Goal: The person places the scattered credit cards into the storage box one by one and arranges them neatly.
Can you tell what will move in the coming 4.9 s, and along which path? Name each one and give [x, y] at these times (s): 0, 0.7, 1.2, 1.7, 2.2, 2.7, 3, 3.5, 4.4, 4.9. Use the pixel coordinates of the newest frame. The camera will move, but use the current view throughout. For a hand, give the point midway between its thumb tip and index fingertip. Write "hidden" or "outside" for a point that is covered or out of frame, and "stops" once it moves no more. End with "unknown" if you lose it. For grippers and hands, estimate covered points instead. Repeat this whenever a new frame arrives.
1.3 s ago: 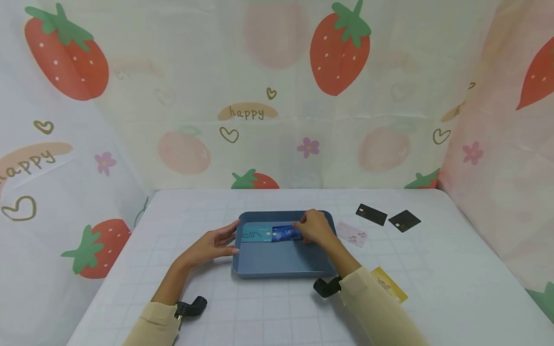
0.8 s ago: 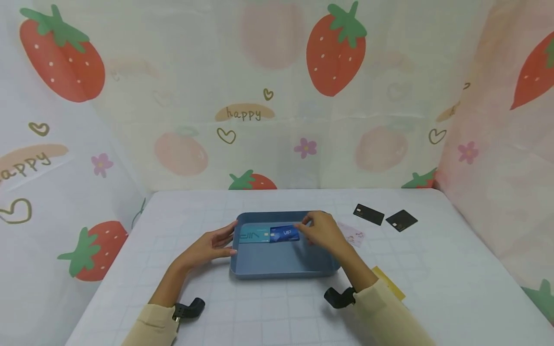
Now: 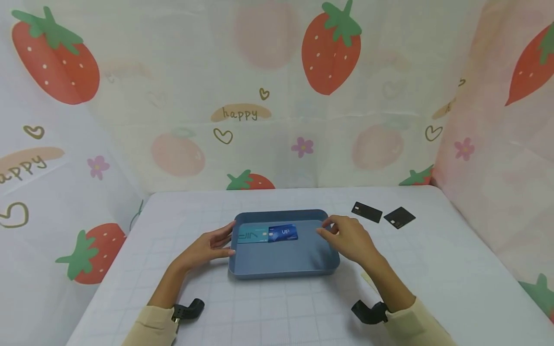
yellow credit card: [367, 278] [367, 278] [367, 278] [381, 288] [375, 284] [373, 286] [372, 285] [377, 285] [376, 266] [368, 253]
right hand: [314, 225] [345, 236] [361, 254] [366, 268] [366, 276] [365, 276] [366, 276] [369, 277] [371, 259] [363, 242]

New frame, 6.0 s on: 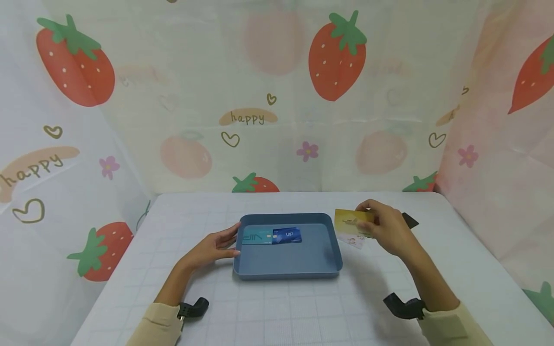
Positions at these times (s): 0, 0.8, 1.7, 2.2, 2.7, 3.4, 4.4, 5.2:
yellow credit card: [354, 223] [328, 218] [313, 221] [309, 222] [307, 225] [304, 227] stops
right hand: [348, 215] [325, 210] [309, 211] [307, 213] [304, 215] [302, 217] stops

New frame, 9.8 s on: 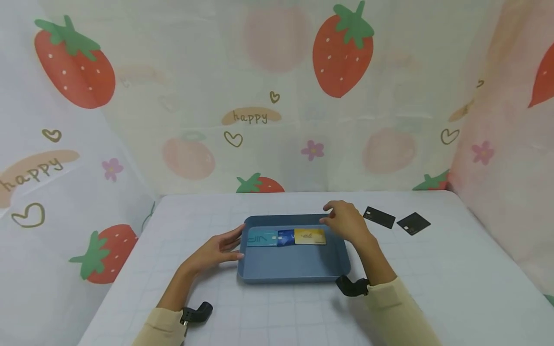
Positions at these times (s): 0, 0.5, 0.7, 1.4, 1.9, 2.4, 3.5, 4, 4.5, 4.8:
right hand: [315, 213] [334, 213] [341, 214] [347, 222] [351, 229] [349, 235] [350, 238] [351, 237] stops

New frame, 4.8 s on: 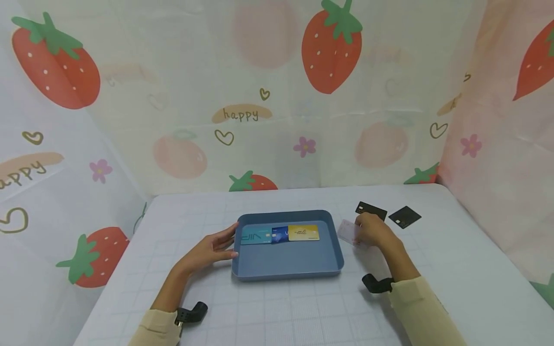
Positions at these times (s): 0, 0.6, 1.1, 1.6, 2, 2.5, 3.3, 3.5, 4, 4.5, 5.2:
pale pink credit card: [350, 232] [350, 221] [339, 216] [325, 222] [312, 232] [302, 241] [281, 251] [276, 253] [265, 256] [260, 258] [254, 260]
right hand: [347, 230] [345, 218] [334, 211] [321, 216] [309, 225] [299, 234] [279, 242] [274, 243] [264, 246] [262, 249] [258, 249]

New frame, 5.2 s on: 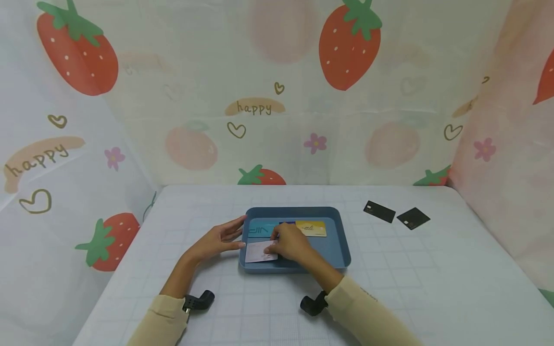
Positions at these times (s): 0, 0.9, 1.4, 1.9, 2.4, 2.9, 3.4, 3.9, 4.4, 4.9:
right hand: [265, 242] [268, 240] [279, 232] [300, 224] [322, 213] [342, 208] [352, 206] [358, 204] [364, 205] [368, 206]

